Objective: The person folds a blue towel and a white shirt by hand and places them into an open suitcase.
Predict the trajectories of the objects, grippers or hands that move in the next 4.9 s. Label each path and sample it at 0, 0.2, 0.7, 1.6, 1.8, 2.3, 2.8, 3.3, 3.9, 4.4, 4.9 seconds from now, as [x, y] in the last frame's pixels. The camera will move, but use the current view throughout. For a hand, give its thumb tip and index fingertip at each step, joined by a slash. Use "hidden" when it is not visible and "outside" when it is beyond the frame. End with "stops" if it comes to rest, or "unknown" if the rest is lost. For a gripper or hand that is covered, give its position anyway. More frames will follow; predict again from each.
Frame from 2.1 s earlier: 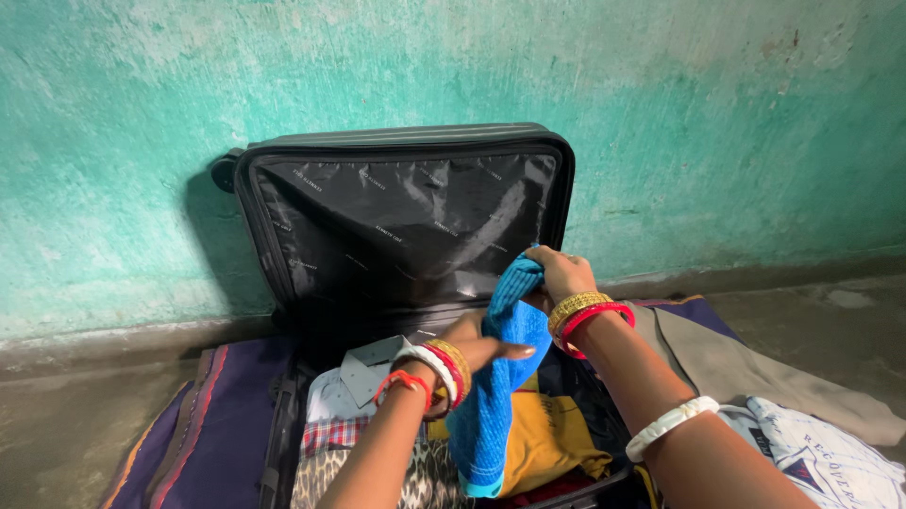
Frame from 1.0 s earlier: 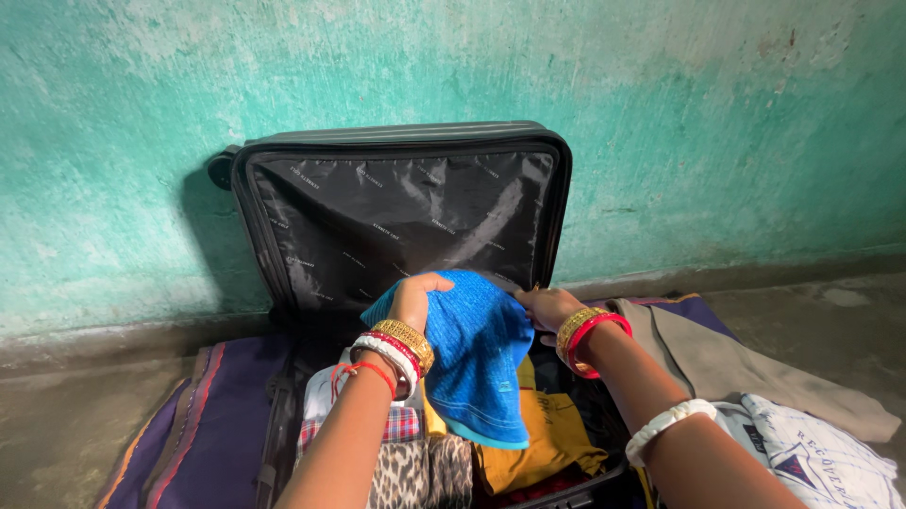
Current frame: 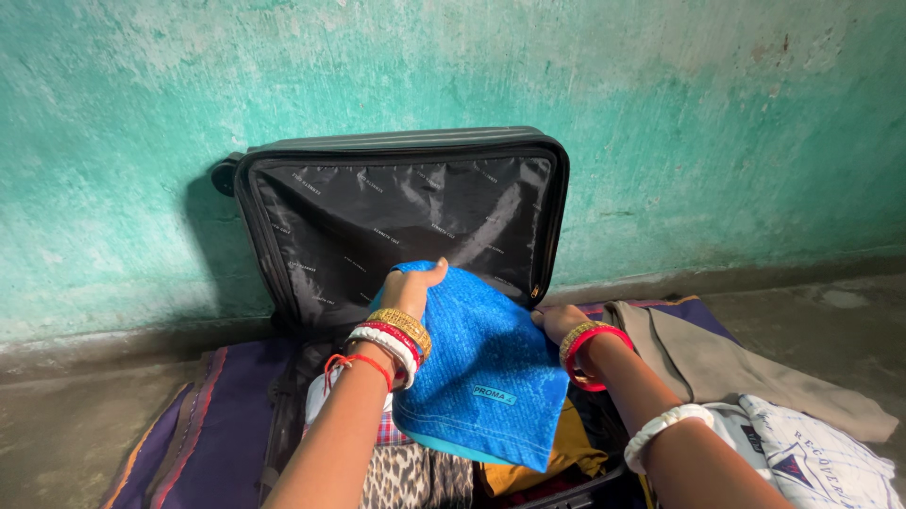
left hand: [442, 258]/[438, 287] [446, 249]/[444, 266] [436, 245]/[434, 263] [428, 302]/[401, 316] [421, 300]/[387, 295] [442, 310]/[425, 292] [435, 336]/[431, 304] [432, 331]/[426, 318] [437, 330]/[425, 322] [411, 318]/[423, 305] [425, 321]/[417, 310]
right hand: [533, 317]/[532, 320] [522, 302]/[527, 316] [516, 283]/[505, 323] [538, 292]/[531, 288] [542, 293]/[533, 289] [518, 318]/[523, 285] [523, 332]/[524, 286] [519, 332]/[520, 301] [519, 335]/[528, 317] [535, 329]/[535, 308] [539, 325]/[544, 305]

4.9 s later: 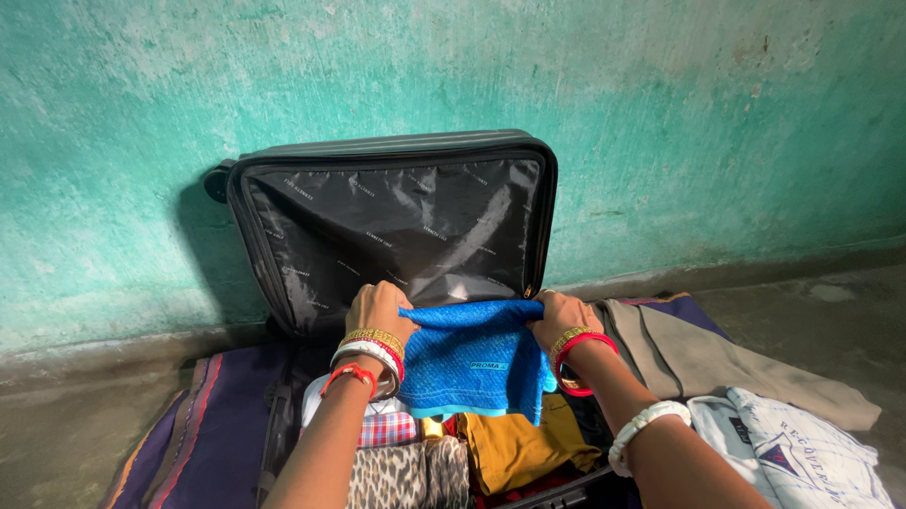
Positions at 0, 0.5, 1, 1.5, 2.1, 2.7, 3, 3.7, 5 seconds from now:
blue towel: [470, 356] [478, 345] [476, 340] [477, 345] [495, 352] [471, 367] [468, 360] [468, 355] [473, 369]
left hand: [417, 322]/[409, 312] [415, 323]/[403, 312] [396, 326]/[394, 313] [387, 332]/[392, 320] [468, 352]/[452, 308] [479, 302]/[465, 292] [462, 296]/[448, 294] [452, 297]/[445, 285] [470, 304]/[447, 318]
right hand: [530, 324]/[535, 305] [533, 299]/[549, 285] [528, 284]/[543, 280] [519, 268]/[541, 258] [485, 264]/[507, 264] [468, 272]/[488, 267] [458, 310]/[486, 299] [503, 296]/[495, 276] [491, 297]/[491, 297]

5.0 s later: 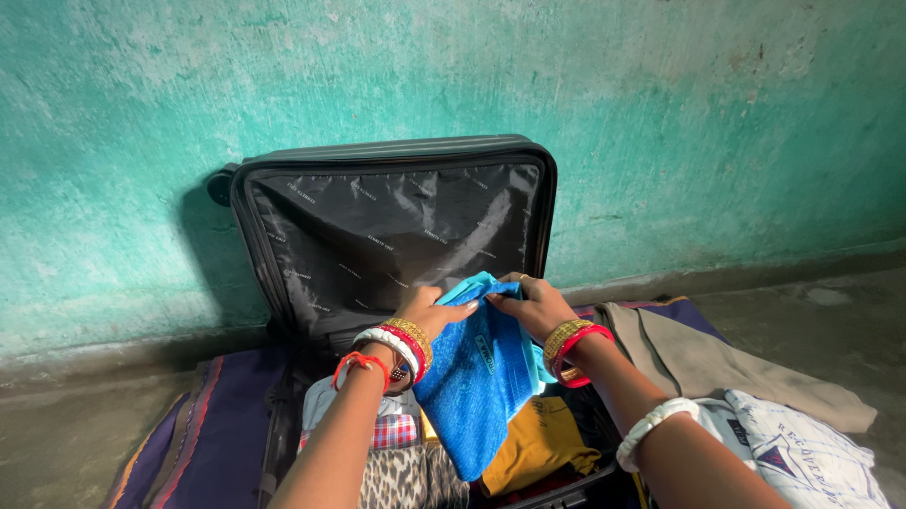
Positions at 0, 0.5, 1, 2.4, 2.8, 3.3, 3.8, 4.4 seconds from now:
blue towel: [476, 370] [476, 368] [465, 350] [480, 362] [483, 362] [482, 355] [477, 362] [466, 357]
left hand: [473, 306]/[450, 320] [477, 283]/[463, 298] [472, 293]/[449, 284] [470, 279]/[471, 270] [471, 283]/[466, 279] [471, 282]/[445, 286] [468, 283]/[446, 289] [467, 273]/[445, 286]
right hand: [494, 299]/[494, 299] [482, 281]/[483, 276] [472, 322]/[484, 299] [473, 303]/[488, 285] [480, 286]/[480, 290] [481, 282]/[480, 285] [478, 285]/[479, 286] [470, 299]/[473, 286]

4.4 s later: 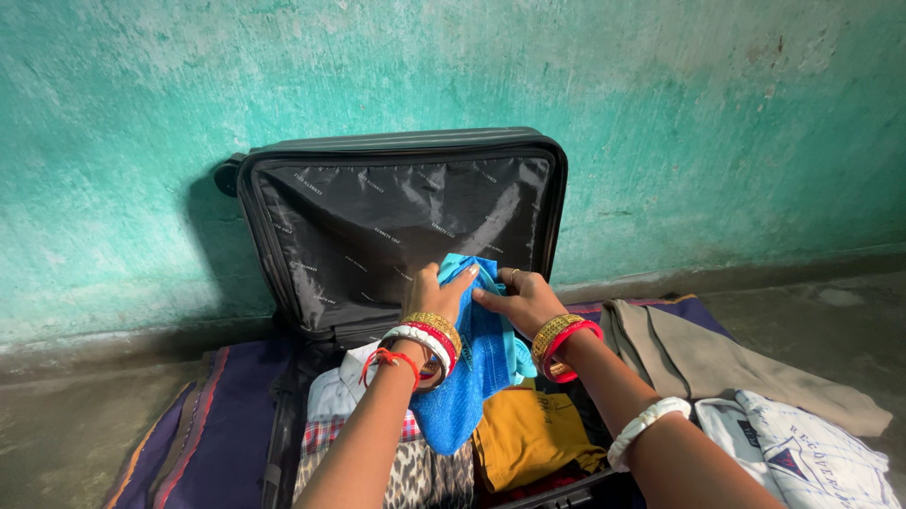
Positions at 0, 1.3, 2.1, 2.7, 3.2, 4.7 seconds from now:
blue towel: [471, 353] [472, 333] [492, 351] [490, 367] [480, 367] [477, 370]
left hand: [474, 268]/[450, 281] [426, 242]/[408, 249] [472, 313]/[481, 272] [466, 332]/[466, 310] [453, 323]/[459, 331] [459, 330]/[468, 314]
right hand: [477, 294]/[479, 281] [491, 310]/[488, 300] [487, 305]/[483, 286] [474, 321]/[479, 303] [482, 340]/[480, 315] [482, 316]/[485, 297]

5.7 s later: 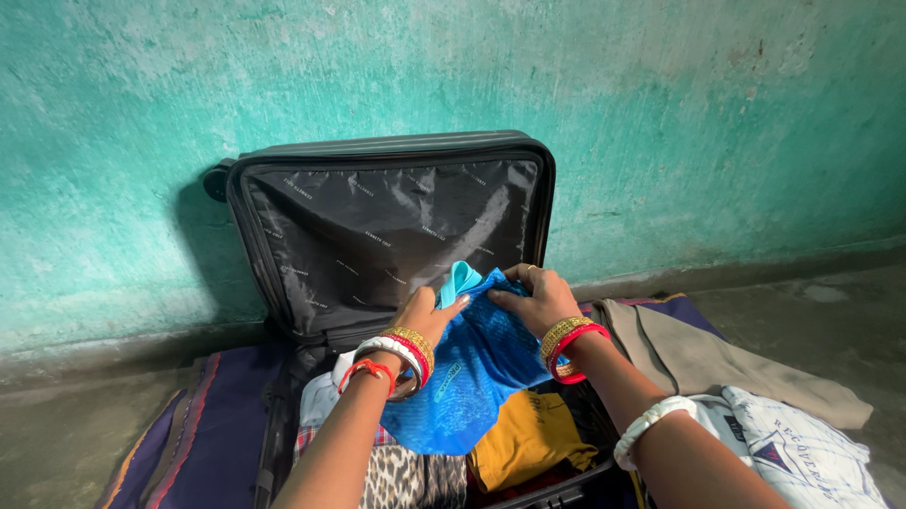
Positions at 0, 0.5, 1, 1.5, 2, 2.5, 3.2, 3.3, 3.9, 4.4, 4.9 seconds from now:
blue towel: [467, 362] [466, 356] [467, 347] [473, 365] [462, 363] [467, 359] [461, 359] [461, 360] [483, 341] [494, 348] [483, 346]
left hand: [468, 298]/[439, 316] [465, 288]/[440, 302] [466, 278]/[441, 290] [471, 304]/[451, 301] [468, 288]/[439, 295] [472, 284]/[446, 291] [466, 281]/[443, 269] [466, 278]/[438, 266] [465, 277]/[446, 278] [499, 321]/[496, 318] [473, 293]/[482, 298]
right hand: [492, 295]/[500, 282] [492, 284]/[497, 273] [510, 275]/[505, 279] [495, 264]/[486, 282] [471, 316]/[486, 295] [489, 281]/[484, 293] [466, 302]/[471, 299] [465, 293]/[465, 296] [499, 260]/[493, 267] [525, 255]/[514, 261] [521, 248]/[509, 260]

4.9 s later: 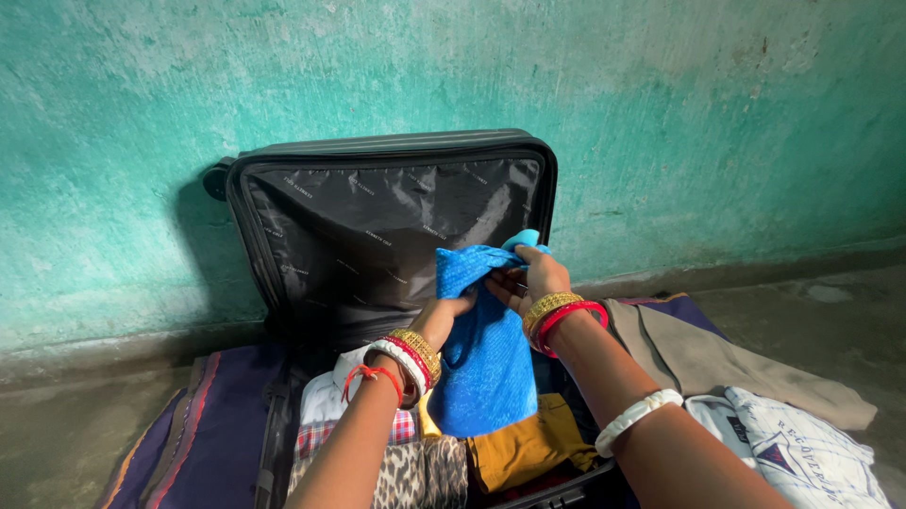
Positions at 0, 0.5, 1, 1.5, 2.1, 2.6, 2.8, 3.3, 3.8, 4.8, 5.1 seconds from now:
blue towel: [483, 344] [471, 348] [468, 356] [487, 343] [473, 351] [471, 353] [471, 354] [469, 317] [443, 312] [468, 311] [479, 308]
left hand: [473, 291]/[482, 296] [433, 257]/[452, 269] [392, 240]/[397, 271] [461, 303]/[421, 298] [451, 323]/[424, 275] [432, 331]/[427, 299] [435, 333]/[429, 304] [453, 277]/[430, 315] [429, 299]/[433, 305] [450, 303]/[453, 289] [448, 282]/[464, 284]
right hand: [521, 246]/[509, 258] [482, 283]/[479, 293] [477, 296]/[483, 322] [514, 275]/[507, 300] [483, 336]/[494, 297] [486, 357]/[494, 325] [490, 359]/[500, 322] [478, 314]/[497, 281] [474, 287]/[461, 299] [480, 289]/[476, 339] [496, 275]/[493, 301]

